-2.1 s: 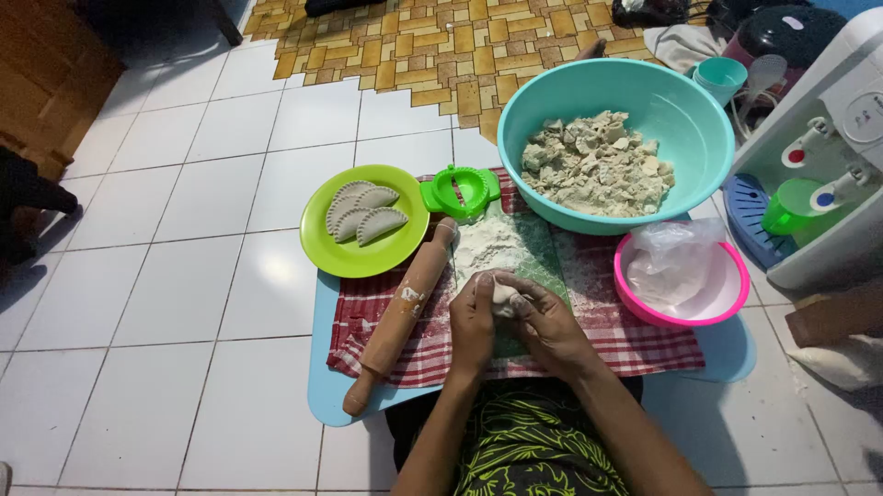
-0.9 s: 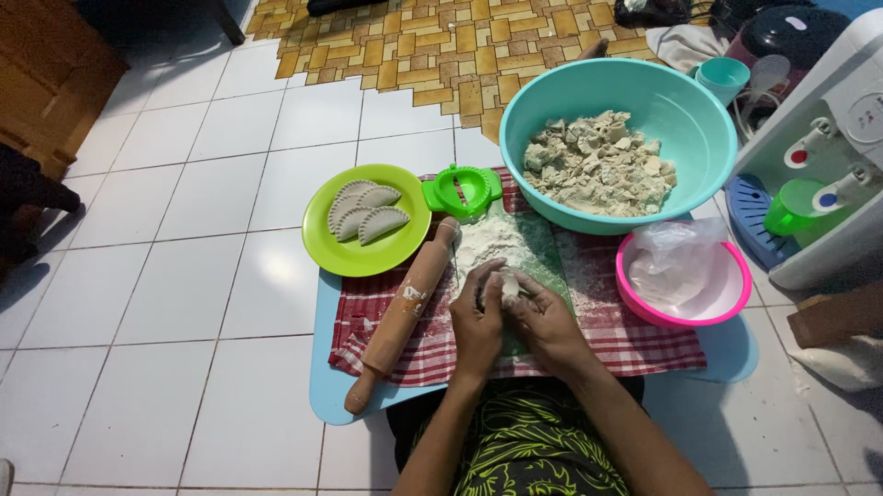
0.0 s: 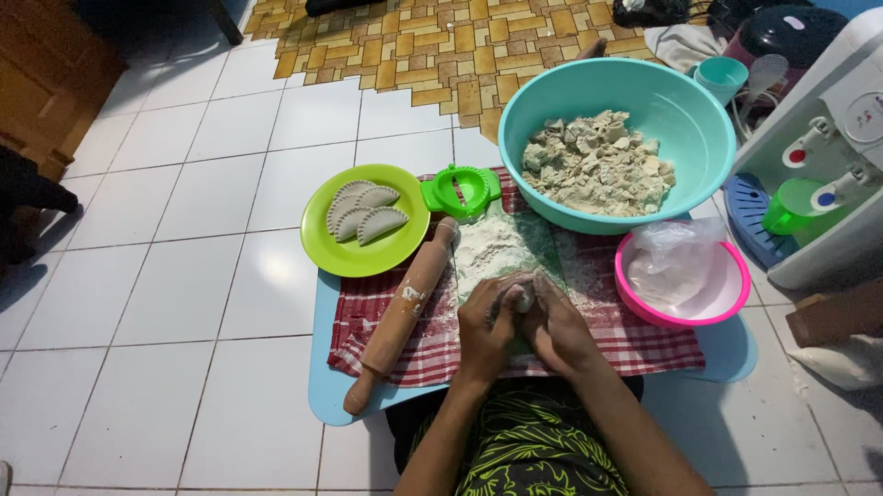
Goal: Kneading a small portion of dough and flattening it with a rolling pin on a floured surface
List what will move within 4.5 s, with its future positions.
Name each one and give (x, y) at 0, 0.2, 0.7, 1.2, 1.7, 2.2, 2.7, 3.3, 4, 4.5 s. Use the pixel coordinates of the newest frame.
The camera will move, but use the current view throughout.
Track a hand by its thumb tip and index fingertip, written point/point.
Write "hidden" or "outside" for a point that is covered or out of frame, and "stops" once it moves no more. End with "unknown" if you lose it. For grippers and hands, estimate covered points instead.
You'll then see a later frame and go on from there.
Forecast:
small ball of dough: (520, 296) (522, 291) (518, 288) (508, 292) (519, 281) (523, 281) (519, 280) (521, 292) (502, 289) (533, 302)
left hand: (518, 290)/(530, 280) (521, 295)/(522, 255) (523, 292)/(520, 255) (498, 280)/(509, 293) (515, 292)/(509, 251) (519, 294)/(520, 256) (524, 296)/(507, 246) (557, 315)/(526, 261) (510, 287)/(519, 279) (545, 322)/(541, 259)
right hand: (540, 277)/(525, 280) (531, 285)/(524, 281) (541, 283)/(528, 274) (518, 296)/(502, 274) (529, 284)/(518, 268) (543, 279)/(521, 267) (534, 283)/(536, 250) (546, 280)/(526, 274) (523, 313)/(527, 276) (516, 308)/(521, 310)

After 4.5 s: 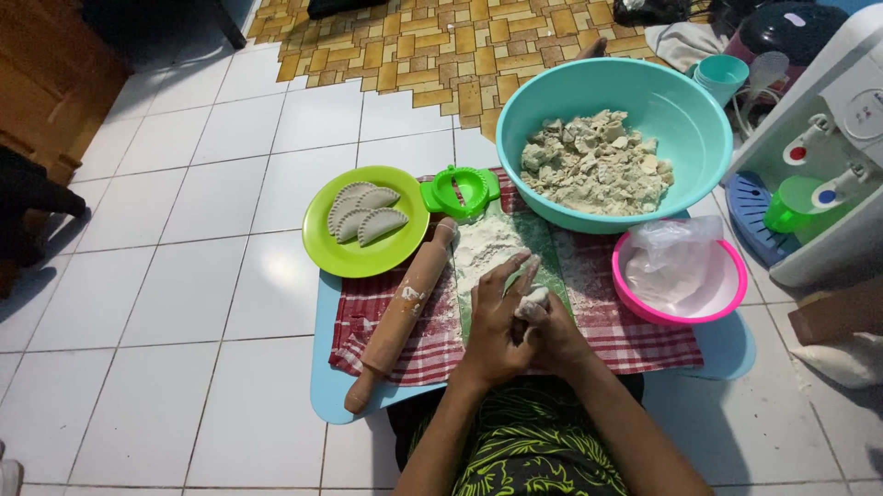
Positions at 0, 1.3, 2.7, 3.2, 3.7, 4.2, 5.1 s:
small ball of dough: (533, 303) (528, 303) (507, 302) (503, 305) (507, 297) (497, 301) (514, 297)
left hand: (544, 323)/(540, 259) (544, 313)/(538, 290) (503, 286)/(526, 289) (481, 280)/(509, 262) (547, 318)/(527, 289) (493, 292)/(512, 283) (506, 296)/(527, 275)
right hand: (516, 309)/(520, 311) (554, 279)/(518, 281) (499, 329)/(490, 310) (510, 312)/(492, 312) (526, 291)/(503, 296) (526, 304)/(506, 292) (514, 301)/(500, 314)

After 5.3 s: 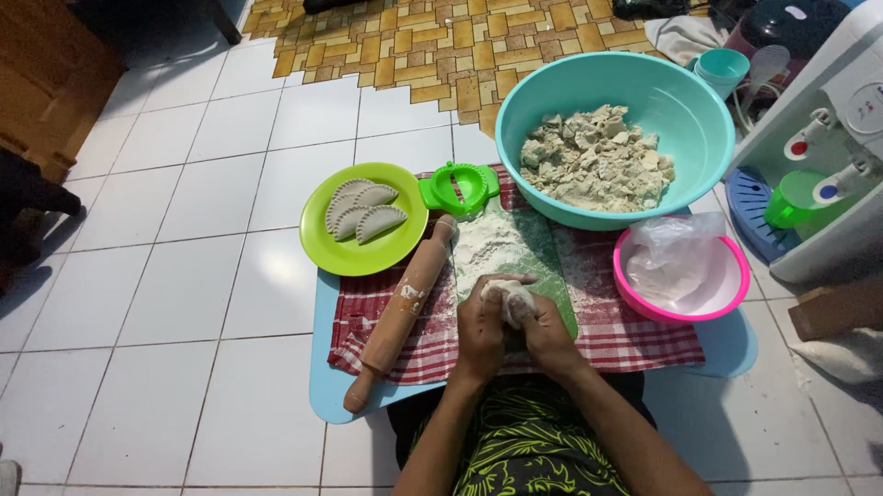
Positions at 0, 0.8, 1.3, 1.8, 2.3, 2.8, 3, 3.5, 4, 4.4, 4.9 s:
small ball of dough: (510, 298) (498, 299) (482, 298) (497, 297) (478, 292) (504, 299) (482, 296) (508, 301) (519, 308) (510, 312) (524, 298)
left hand: (497, 287)/(522, 278) (506, 295)/(514, 278) (478, 275)/(502, 311) (512, 285)/(512, 293) (465, 287)/(484, 272) (505, 298)/(526, 293) (464, 289)/(497, 296) (493, 286)/(513, 252) (537, 304)/(538, 285) (489, 286)/(529, 291) (525, 306)/(527, 261)
right hand: (513, 298)/(496, 317) (507, 303)/(485, 304) (491, 324)/(474, 304) (509, 304)/(496, 312) (502, 311)/(487, 310) (541, 294)/(506, 283) (491, 322)/(482, 294) (506, 317)/(498, 296) (516, 313)/(502, 313) (505, 314)/(490, 309) (524, 285)/(512, 294)

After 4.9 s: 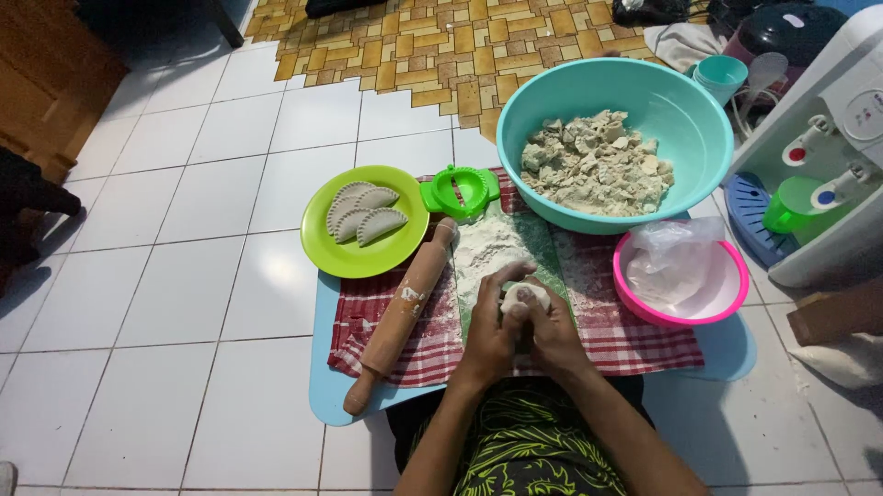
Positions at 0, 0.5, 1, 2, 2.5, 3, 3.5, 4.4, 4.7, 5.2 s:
small ball of dough: (524, 298) (509, 299) (506, 297) (509, 282) (515, 300) (521, 307) (528, 305) (525, 300) (515, 299) (513, 297)
left hand: (525, 306)/(527, 262) (526, 297)/(534, 285) (513, 307)/(528, 281) (497, 284)/(511, 257) (519, 305)/(530, 289) (524, 310)/(536, 262) (549, 334)/(531, 262) (542, 310)/(527, 258) (544, 308)/(511, 254) (523, 291)/(514, 261)
right hand: (524, 285)/(512, 294) (532, 285)/(512, 301) (540, 301)/(513, 282) (508, 302)/(503, 294) (552, 270)/(505, 280) (526, 300)/(511, 296) (530, 289)/(519, 282) (542, 283)/(525, 266) (581, 282)/(516, 263) (576, 285)/(513, 267)

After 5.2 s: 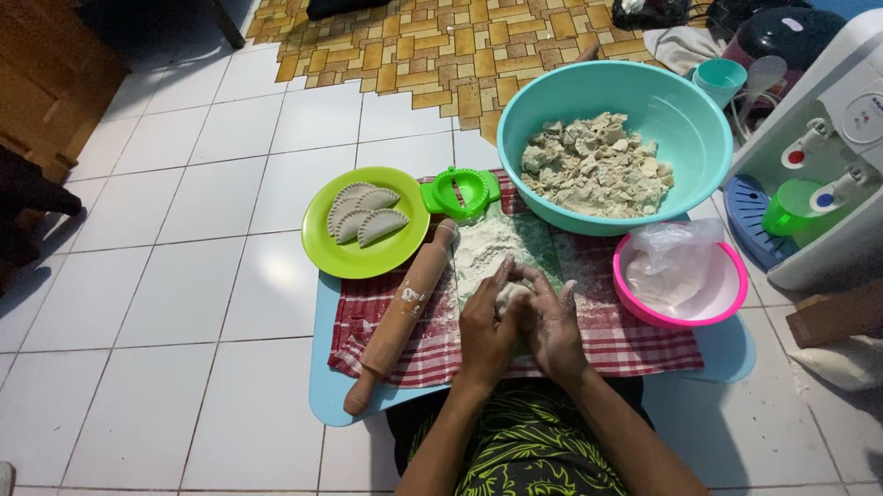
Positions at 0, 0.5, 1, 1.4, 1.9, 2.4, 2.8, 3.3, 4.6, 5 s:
left hand: (523, 292)/(514, 262) (470, 296)/(513, 258) (532, 307)/(528, 255) (525, 324)/(521, 258) (554, 321)/(531, 272) (516, 294)/(527, 288) (498, 293)/(529, 287) (539, 306)/(533, 289) (529, 306)/(532, 275) (515, 292)/(527, 278)
right hand: (576, 285)/(513, 268) (509, 297)/(504, 273) (537, 286)/(517, 278) (515, 295)/(506, 294) (540, 283)/(513, 285) (519, 314)/(503, 304) (516, 303)/(515, 312) (542, 294)/(521, 299) (506, 306)/(499, 301) (499, 313)/(495, 303)

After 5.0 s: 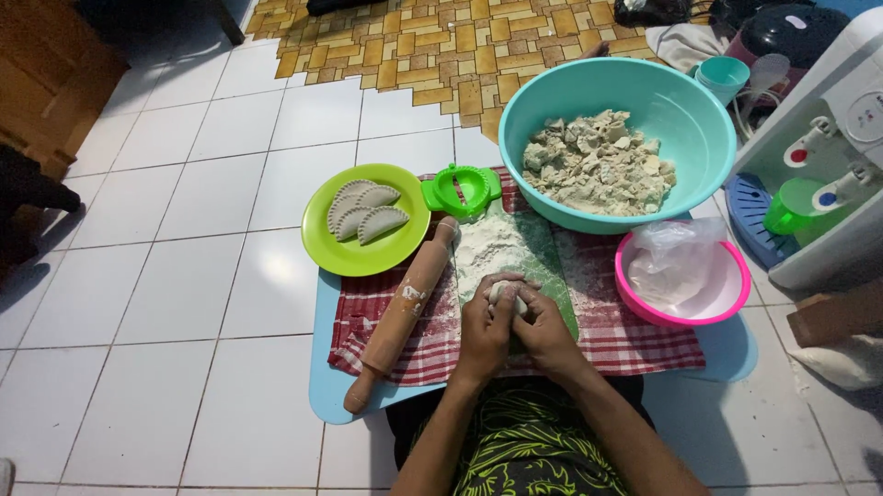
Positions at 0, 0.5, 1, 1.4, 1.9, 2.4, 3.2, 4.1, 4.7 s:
small ball of dough: (508, 296) (508, 298) (525, 300) (518, 294) (517, 298) (523, 278) (490, 286) (527, 300) (535, 297)
left hand: (515, 289)/(527, 276) (520, 291)/(520, 259) (544, 328)/(535, 272) (529, 309)/(531, 272) (505, 303)/(528, 273) (544, 302)/(504, 249) (501, 274)/(492, 276) (539, 317)/(539, 275) (506, 309)/(516, 258)
right hand: (499, 310)/(495, 301) (505, 307)/(498, 302) (535, 292)/(527, 309) (530, 285)/(518, 296) (515, 296)/(502, 293) (561, 280)/(525, 246) (522, 296)/(528, 253) (543, 281)/(516, 277) (524, 297)/(513, 272)

